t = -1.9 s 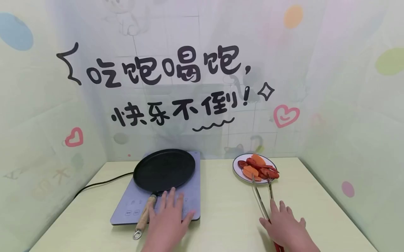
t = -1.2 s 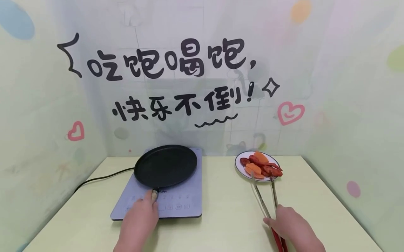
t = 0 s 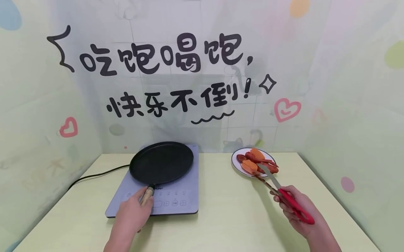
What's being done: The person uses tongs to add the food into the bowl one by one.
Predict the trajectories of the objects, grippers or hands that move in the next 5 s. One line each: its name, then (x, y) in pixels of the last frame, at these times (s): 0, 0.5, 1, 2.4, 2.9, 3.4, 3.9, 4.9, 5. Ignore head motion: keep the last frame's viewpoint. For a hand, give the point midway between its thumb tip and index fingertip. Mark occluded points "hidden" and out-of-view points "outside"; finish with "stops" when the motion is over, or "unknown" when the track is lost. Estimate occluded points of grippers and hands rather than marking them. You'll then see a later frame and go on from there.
metal tongs with red handles: (280, 192) (273, 192) (275, 192) (273, 195) (273, 195) (265, 190) (239, 177) (198, 165) (198, 166)
orange half-moon slice: (249, 165) (248, 164) (248, 164) (248, 163) (250, 159) (242, 153) (212, 143) (179, 147) (179, 148)
right hand: (272, 189) (264, 189) (266, 188) (264, 193) (265, 193) (257, 188) (230, 174) (191, 166) (192, 166)

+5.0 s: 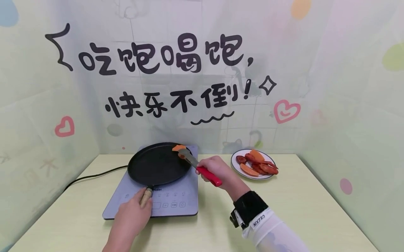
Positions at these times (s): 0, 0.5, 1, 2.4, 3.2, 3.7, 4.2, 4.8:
metal tongs with red handles: (198, 167) (199, 166) (200, 168) (237, 186) (293, 195) stops
right hand: (192, 167) (192, 166) (193, 167) (227, 182) (285, 196) (285, 199) (285, 201) (284, 197)

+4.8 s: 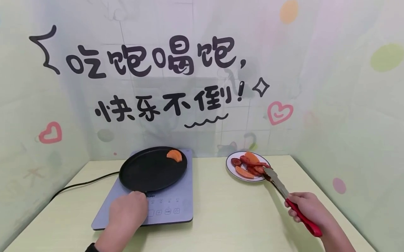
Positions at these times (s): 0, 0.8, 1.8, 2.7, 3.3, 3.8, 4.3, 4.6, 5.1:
metal tongs with red handles: (288, 198) (281, 194) (206, 175) (199, 183) (206, 182) (205, 179) (219, 171) (242, 160) (272, 168)
small red chicken wing: (261, 170) (249, 162) (176, 156) (173, 165) stops
right hand: (280, 198) (270, 192) (199, 176) (192, 185) (199, 184) (198, 178) (210, 171) (231, 161) (262, 166)

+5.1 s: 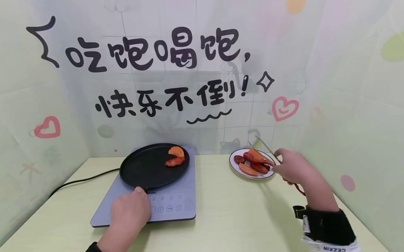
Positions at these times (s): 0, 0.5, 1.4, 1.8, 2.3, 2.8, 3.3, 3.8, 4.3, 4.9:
metal tongs with red handles: (278, 165) (272, 171) (270, 170) (271, 167) (271, 162) (263, 162) (261, 161) (260, 160) (259, 160) (254, 160)
large red chicken wing: (253, 158) (253, 158) (252, 157) (255, 154) (249, 148) (233, 149) (229, 147) (226, 143) (224, 141) (219, 143)
right hand: (268, 162) (265, 175) (262, 175) (268, 175) (263, 168) (255, 165) (252, 162) (251, 161) (249, 159) (245, 161)

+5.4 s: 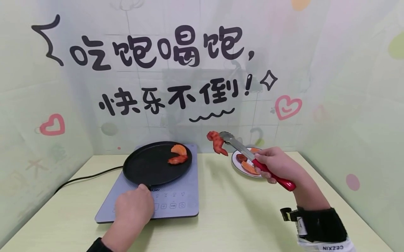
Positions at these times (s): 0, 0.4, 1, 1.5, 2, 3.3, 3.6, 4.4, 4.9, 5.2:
metal tongs with red handles: (254, 160) (251, 160) (246, 161) (239, 164) (234, 165) (216, 155) (211, 153) (200, 152) (195, 150) (193, 151)
large red chicken wing: (217, 142) (214, 142) (210, 144) (204, 147) (200, 148) (184, 145) (180, 146) (172, 147) (169, 146) (167, 148)
right hand: (245, 160) (243, 161) (238, 163) (231, 165) (227, 166) (209, 156) (202, 154) (192, 155) (188, 154) (187, 155)

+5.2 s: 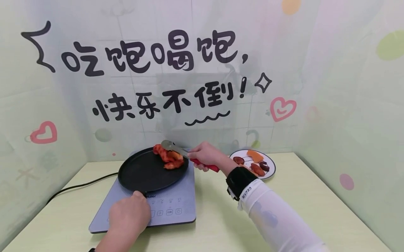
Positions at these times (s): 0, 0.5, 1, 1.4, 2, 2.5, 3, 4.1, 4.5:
metal tongs with red handles: (189, 155) (187, 155) (189, 152) (185, 156) (179, 157) (185, 154) (185, 154) (189, 167) (202, 176)
right hand: (183, 159) (181, 158) (180, 156) (181, 162) (176, 165) (184, 161) (184, 158) (188, 172) (199, 181)

